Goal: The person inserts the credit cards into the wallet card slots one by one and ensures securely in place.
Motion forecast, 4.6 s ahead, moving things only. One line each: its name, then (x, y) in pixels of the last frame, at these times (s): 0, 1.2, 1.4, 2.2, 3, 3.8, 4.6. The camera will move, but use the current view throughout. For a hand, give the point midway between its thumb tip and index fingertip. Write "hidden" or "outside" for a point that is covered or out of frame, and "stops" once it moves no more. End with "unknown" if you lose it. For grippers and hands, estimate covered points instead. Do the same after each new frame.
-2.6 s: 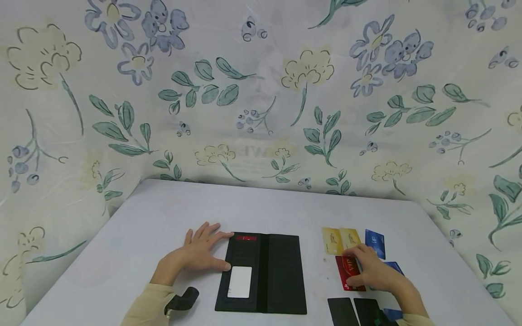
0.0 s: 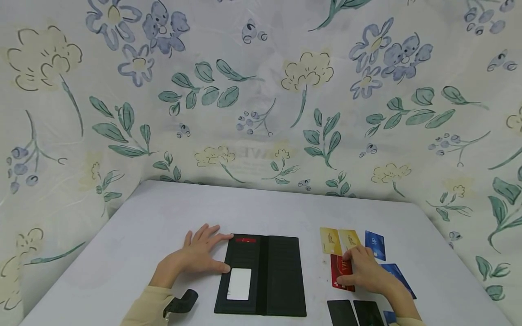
red credit card: (343, 273) (343, 272) (343, 271) (342, 264) (344, 259) (341, 257) (325, 257)
right hand: (325, 269) (323, 264) (323, 261) (324, 252) (329, 244) (324, 241) (308, 240)

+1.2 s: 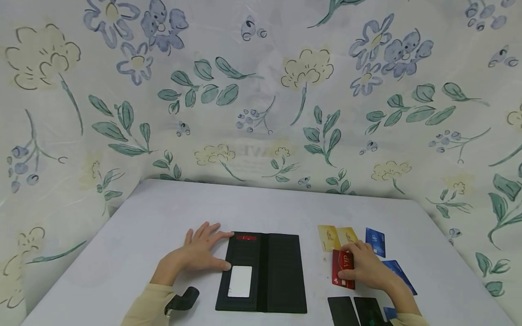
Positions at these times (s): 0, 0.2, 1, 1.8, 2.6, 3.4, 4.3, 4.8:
red credit card: (343, 269) (344, 269) (342, 262) (344, 257) (341, 255) (325, 254) (308, 241) (302, 236)
right hand: (323, 261) (324, 259) (324, 250) (329, 241) (324, 239) (308, 238) (293, 227) (288, 223)

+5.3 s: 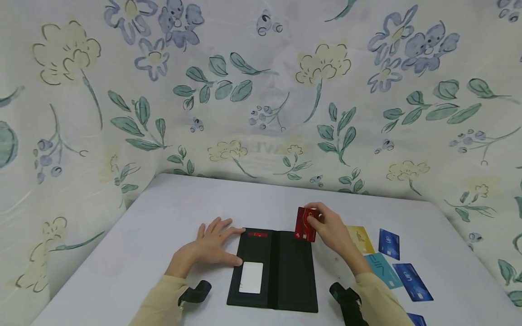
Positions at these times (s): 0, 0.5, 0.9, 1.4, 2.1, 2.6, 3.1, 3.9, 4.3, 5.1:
red credit card: (307, 225) (299, 222) (294, 221) (290, 221) (274, 220) (266, 222) (261, 223) stops
right hand: (294, 212) (288, 209) (282, 208) (277, 209) (262, 207) (255, 209) (251, 211) (247, 214) stops

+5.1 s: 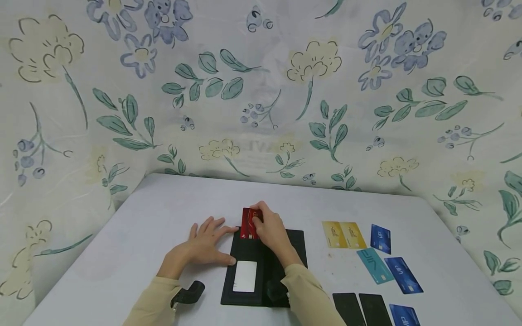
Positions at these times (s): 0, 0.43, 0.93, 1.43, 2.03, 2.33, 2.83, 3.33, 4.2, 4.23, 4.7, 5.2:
red credit card: (251, 224) (251, 223) (251, 228) (251, 231) (251, 231) (250, 232) stops
right hand: (239, 211) (240, 212) (238, 220) (238, 226) (237, 229) (237, 230) (237, 231) (237, 234) stops

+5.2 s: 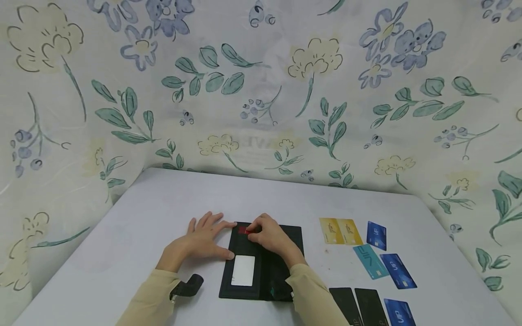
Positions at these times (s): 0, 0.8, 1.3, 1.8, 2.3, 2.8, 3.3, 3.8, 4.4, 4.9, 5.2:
right hand: (235, 232) (235, 232) (237, 233) (237, 233) (236, 233) (241, 232) (251, 232) (264, 223) (284, 208) (311, 202) (327, 199)

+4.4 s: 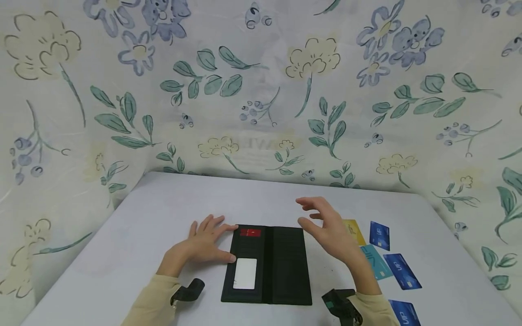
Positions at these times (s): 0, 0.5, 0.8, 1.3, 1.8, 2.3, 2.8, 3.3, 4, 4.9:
right hand: (284, 210) (311, 203) (327, 199) (348, 197) (343, 199) (337, 205) (345, 206) (352, 206) (355, 211) (357, 222)

